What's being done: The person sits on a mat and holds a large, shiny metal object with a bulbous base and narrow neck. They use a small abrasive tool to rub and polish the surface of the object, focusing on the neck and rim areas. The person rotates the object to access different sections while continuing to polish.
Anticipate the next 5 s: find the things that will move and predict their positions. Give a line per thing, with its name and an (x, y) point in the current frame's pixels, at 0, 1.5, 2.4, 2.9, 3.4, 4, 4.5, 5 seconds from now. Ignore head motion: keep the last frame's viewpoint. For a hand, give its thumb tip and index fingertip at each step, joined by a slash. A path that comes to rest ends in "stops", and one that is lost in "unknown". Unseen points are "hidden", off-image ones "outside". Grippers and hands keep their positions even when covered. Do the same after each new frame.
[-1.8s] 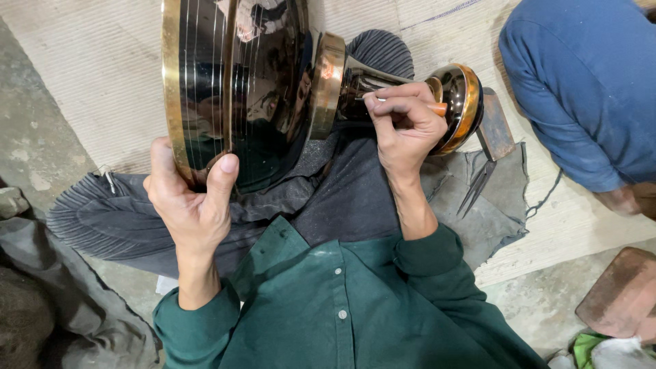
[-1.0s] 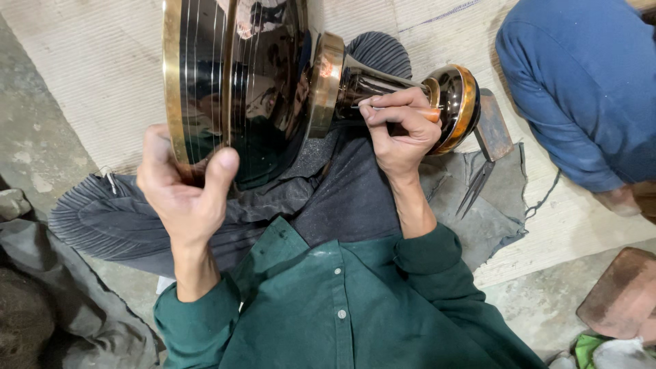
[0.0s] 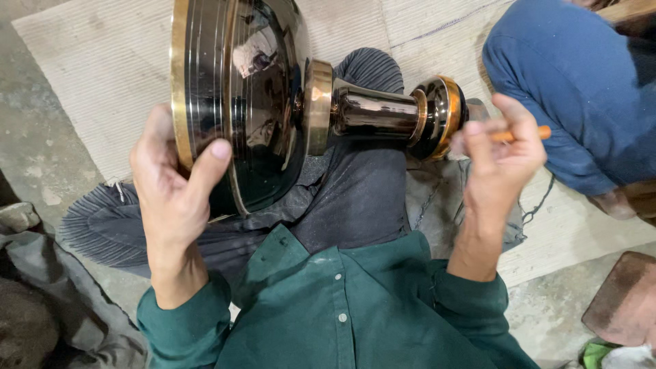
shiny black and brass vase: (287, 105) (282, 99) (283, 94) (283, 93) (283, 91) (284, 86) (279, 80) (276, 99)
orange-handled metal-tipped tool: (504, 136) (394, 100) (395, 103) (394, 107) (393, 109) (394, 109) (391, 103) (391, 81)
left hand: (224, 140)/(210, 127) (229, 183)/(202, 172) (225, 167)/(204, 167) (225, 158)/(202, 160) (223, 141)/(201, 144) (221, 125)/(202, 125) (235, 172)/(214, 145) (223, 126)/(215, 115)
right hand: (458, 124)/(478, 103) (357, 102)/(371, 111) (358, 105)/(369, 114) (358, 106)/(367, 117) (358, 106)/(368, 118) (360, 105)/(368, 119) (355, 103)/(367, 115) (357, 85)/(368, 93)

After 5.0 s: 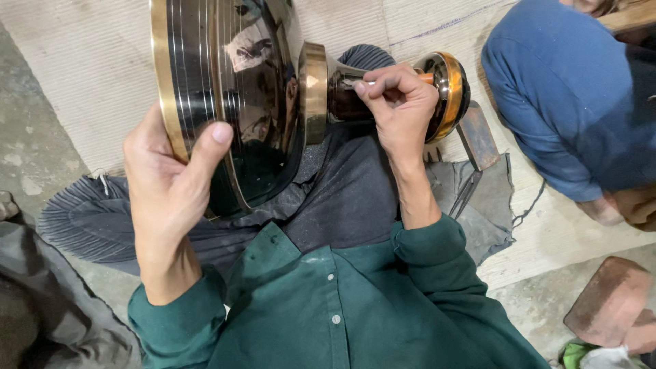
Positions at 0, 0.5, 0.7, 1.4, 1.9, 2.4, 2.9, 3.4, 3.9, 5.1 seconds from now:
shiny black and brass vase: (279, 96) (275, 89) (276, 88) (277, 82) (281, 79) (281, 78) (279, 77) (275, 71) (275, 82) (278, 77)
orange-handled metal-tipped tool: (395, 81) (394, 80) (396, 79) (396, 83) (396, 88) (396, 89) (393, 90) (492, 120) (512, 116) (395, 74)
left hand: (223, 124)/(213, 112) (223, 155)/(207, 136) (223, 152)/(207, 133) (215, 124)/(204, 104) (215, 98)/(207, 84) (212, 84)/(208, 84) (205, 76)/(204, 71) (223, 173)/(217, 167) (196, 87)/(202, 102) (216, 140)/(200, 145)
right hand: (360, 84)/(371, 93) (356, 85)/(368, 93) (359, 82)/(369, 91) (358, 85)/(370, 97) (359, 87)/(369, 100) (357, 87)/(366, 100) (357, 89)/(367, 103) (493, 92)/(476, 92) (472, 99)/(483, 89) (357, 78)/(366, 80)

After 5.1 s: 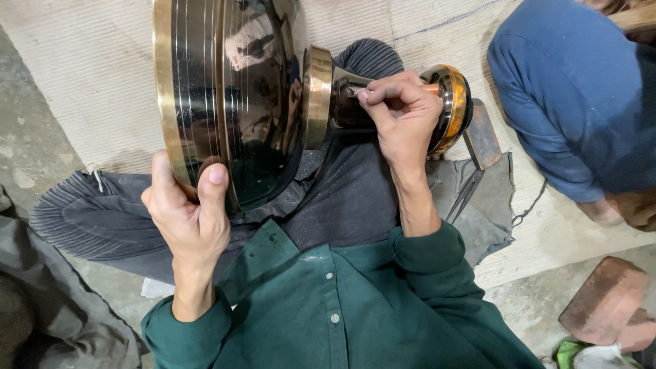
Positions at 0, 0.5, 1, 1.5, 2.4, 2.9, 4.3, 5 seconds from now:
left hand: (220, 162)/(203, 163) (218, 150)/(202, 162) (215, 143)/(201, 158) (208, 122)/(194, 136) (216, 136)/(197, 106) (215, 159)/(210, 153) (219, 122)/(202, 112) (219, 107)/(206, 108)
right hand: (360, 93)/(369, 96) (361, 93)/(370, 98) (363, 95)/(370, 102) (363, 96)/(369, 104) (362, 94)/(368, 104) (361, 87)/(370, 92) (356, 74)/(364, 84) (363, 87)/(370, 98)

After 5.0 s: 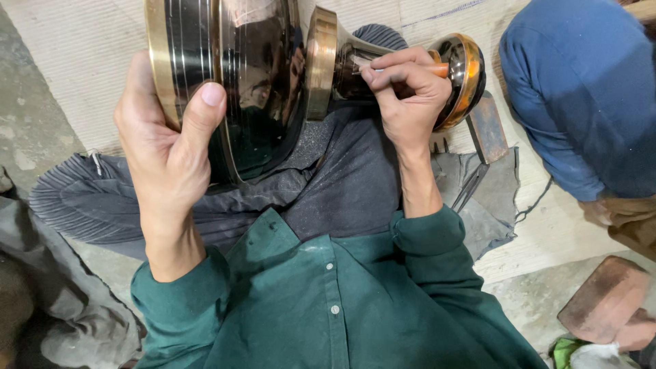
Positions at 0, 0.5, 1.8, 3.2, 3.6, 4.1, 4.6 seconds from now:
shiny black and brass vase: (282, 65) (281, 63) (269, 86) (270, 75) stops
orange-handled metal-tipped tool: (407, 70) (407, 69) (398, 57) (398, 66) (396, 72) (406, 60) (404, 61)
left hand: (215, 80)/(201, 83) (212, 70)/(200, 64) (188, 95)/(201, 109) (181, 55)/(194, 72) (181, 52)/(194, 64) (182, 60)/(197, 69) (183, 57)/(197, 68)
right hand: (366, 72)/(373, 83) (365, 69)/(372, 82) (357, 64)/(367, 69) (359, 70)/(366, 82) (357, 74)/(365, 86) (365, 61)/(373, 62) (355, 51)/(367, 56)

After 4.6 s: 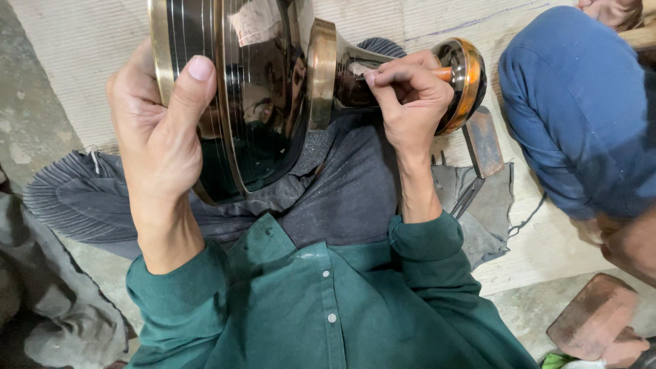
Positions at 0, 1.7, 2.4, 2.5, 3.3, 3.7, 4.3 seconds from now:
shiny black and brass vase: (283, 78) hidden hidden (280, 72) (278, 69) (278, 67) (278, 53)
orange-handled metal-tipped tool: (410, 74) (410, 75) (408, 77) (407, 76) (402, 85) (402, 86) (541, 127)
right hand: (363, 62)/(374, 67) (369, 72)/(378, 81) (367, 71)/(375, 82) (366, 71)/(375, 82) (363, 77)/(370, 91) (361, 78)/(368, 93) (522, 96)/(520, 89)

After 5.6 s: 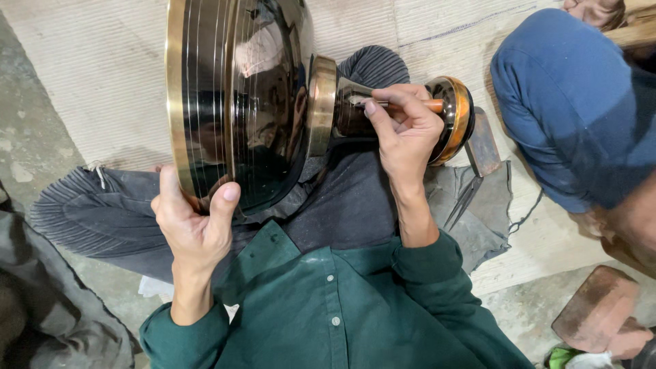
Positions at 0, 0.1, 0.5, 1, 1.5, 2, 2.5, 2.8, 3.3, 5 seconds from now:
shiny black and brass vase: (287, 103) (287, 104) (288, 99) (286, 98) (288, 93) (288, 89) (290, 83) (288, 82) (289, 77) hidden
orange-handled metal-tipped tool: (405, 105) (405, 106) (407, 105) (406, 107) (407, 108) (405, 111) (407, 110) (405, 111) (404, 111) (400, 118)
left hand: (236, 180)/(205, 167) (237, 180)/(204, 168) (234, 172)/(204, 169) (232, 162)/(204, 164) (230, 149)/(202, 152) (229, 127)/(198, 134) (228, 98)/(200, 107) (224, 88)/(196, 102) (222, 56)/(198, 43) unknown
right hand: (369, 105)/(374, 95) (370, 104)/(375, 97) (370, 103)/(375, 102) (369, 103)/(375, 105) (370, 105)/(375, 110) (369, 107)/(374, 114) (370, 104)/(375, 111) (369, 103)/(373, 111) (370, 101)/(374, 110) (365, 103)/(368, 118)

